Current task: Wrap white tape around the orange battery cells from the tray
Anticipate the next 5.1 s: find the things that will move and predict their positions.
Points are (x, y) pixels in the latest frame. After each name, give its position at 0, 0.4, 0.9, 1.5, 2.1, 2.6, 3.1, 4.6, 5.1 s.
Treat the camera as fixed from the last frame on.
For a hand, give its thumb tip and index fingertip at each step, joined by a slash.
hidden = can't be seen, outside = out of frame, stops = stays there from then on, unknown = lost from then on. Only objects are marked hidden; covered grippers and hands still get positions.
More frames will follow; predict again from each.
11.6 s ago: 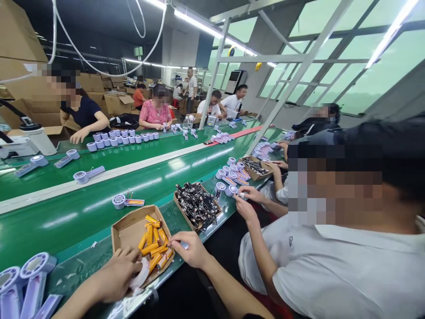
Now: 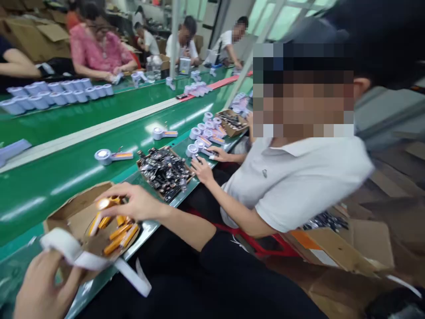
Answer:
white tape roll: (63, 245) (70, 230) (94, 232) (114, 234) (114, 219) (120, 218) stops
orange battery cell: (110, 202) (82, 225) (123, 246) (102, 237) (119, 193) (103, 201) outside hidden (68, 181)
lavender handheld fan housing: hidden outside outside outside outside (6, 212) (37, 202) (55, 182) (58, 179)
left hand: (87, 246)/(84, 243) (103, 230)/(86, 230) unknown
right hand: (101, 212)/(104, 198) (114, 217)/(133, 199) (117, 265)/(110, 251) (125, 230)/(122, 230) (135, 180)/(142, 166) (127, 191)/(135, 178) (7, 194)/(24, 179) (72, 189)/(73, 188) (82, 187)/(78, 186)

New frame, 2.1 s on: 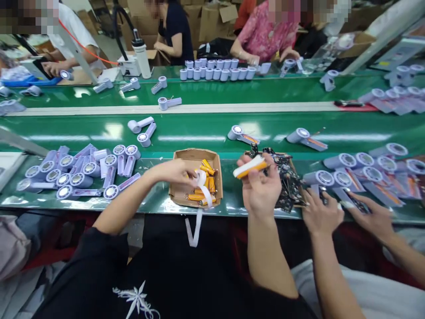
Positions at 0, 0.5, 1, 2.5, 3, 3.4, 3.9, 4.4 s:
white tape roll: (199, 179) (203, 182) (203, 182) (203, 182) (203, 182) (203, 182) (202, 181) (213, 178)
orange battery cell: (251, 167) (239, 165) (165, 110) hidden (192, 134) (199, 134) (214, 136) (214, 136)
lavender handheld fan housing: (146, 136) (156, 134) (170, 137) (185, 130) (189, 129) (193, 126) (205, 132) (205, 132)
left hand: (196, 179)/(190, 175) (159, 145)/(157, 137) (165, 145)/(172, 145) unknown
right hand: (256, 165)/(263, 155) (244, 169)/(253, 163) (181, 125)/(185, 119) (182, 140)/(182, 140) (188, 142)/(186, 141) (190, 139)/(191, 139) (197, 180)/(201, 179) (227, 189)/(223, 187)

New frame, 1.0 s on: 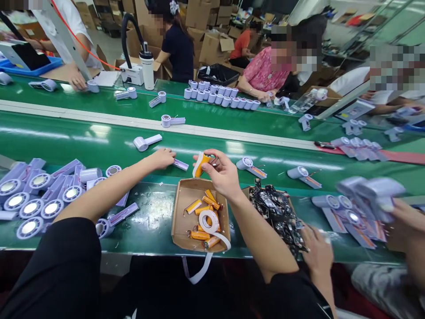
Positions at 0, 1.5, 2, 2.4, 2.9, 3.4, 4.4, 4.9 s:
white tape roll: (209, 221) (209, 221) (209, 221) (209, 221) (205, 213) (222, 217) (173, 216) (188, 221)
orange battery cell: (201, 164) hidden (201, 163) (213, 169) (237, 182) stops
orange battery cell: hidden hidden hidden hidden hidden hidden (203, 201) (204, 216)
lavender handheld fan housing: (175, 162) (192, 157) (199, 159) (206, 158) (230, 180) stops
right hand: (201, 165)/(201, 154) (183, 162)/(183, 161) (190, 165)/(187, 163) (193, 162)/(194, 162) (204, 217)/(207, 213) (238, 234)/(235, 232) (191, 209)/(188, 199) (197, 229)/(196, 212)

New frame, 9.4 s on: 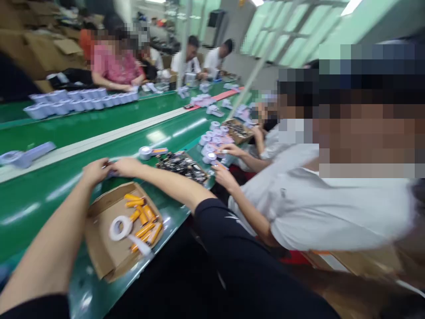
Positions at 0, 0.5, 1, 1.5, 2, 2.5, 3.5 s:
white tape roll: (120, 228) (120, 228) (122, 228) (85, 261) (107, 270) (117, 264) (122, 260)
orange battery cell: hidden hidden hidden hidden (136, 221) (133, 245) (177, 206)
lavender handheld fan housing: (111, 170) (115, 171) (115, 175) (123, 185) stops
left hand: (116, 165)/(114, 167) (122, 168)/(126, 166) (126, 239)/(121, 232) (93, 276)/(100, 259) (89, 307)/(115, 274) (102, 294)/(125, 273) outside
right hand: (115, 173)/(115, 174) (126, 177)/(129, 173) (128, 175)/(132, 173) (139, 283)/(150, 270) (128, 232)/(119, 226) (134, 260)/(114, 237) (172, 217)/(177, 195)

